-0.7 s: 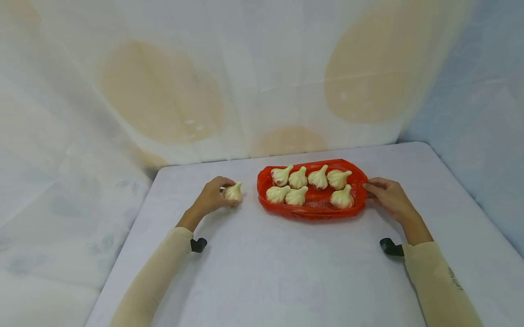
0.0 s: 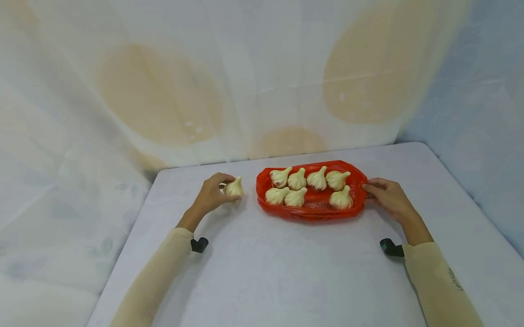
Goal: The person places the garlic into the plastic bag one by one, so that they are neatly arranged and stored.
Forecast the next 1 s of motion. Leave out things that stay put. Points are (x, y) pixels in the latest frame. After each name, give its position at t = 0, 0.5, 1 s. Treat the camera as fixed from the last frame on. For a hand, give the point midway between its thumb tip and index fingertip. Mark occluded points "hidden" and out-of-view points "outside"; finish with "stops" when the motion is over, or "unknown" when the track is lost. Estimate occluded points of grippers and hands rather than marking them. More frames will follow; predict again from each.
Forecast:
white garlic bulb: (233, 188) (251, 179) (278, 173)
left hand: (239, 190) (256, 180) (282, 176)

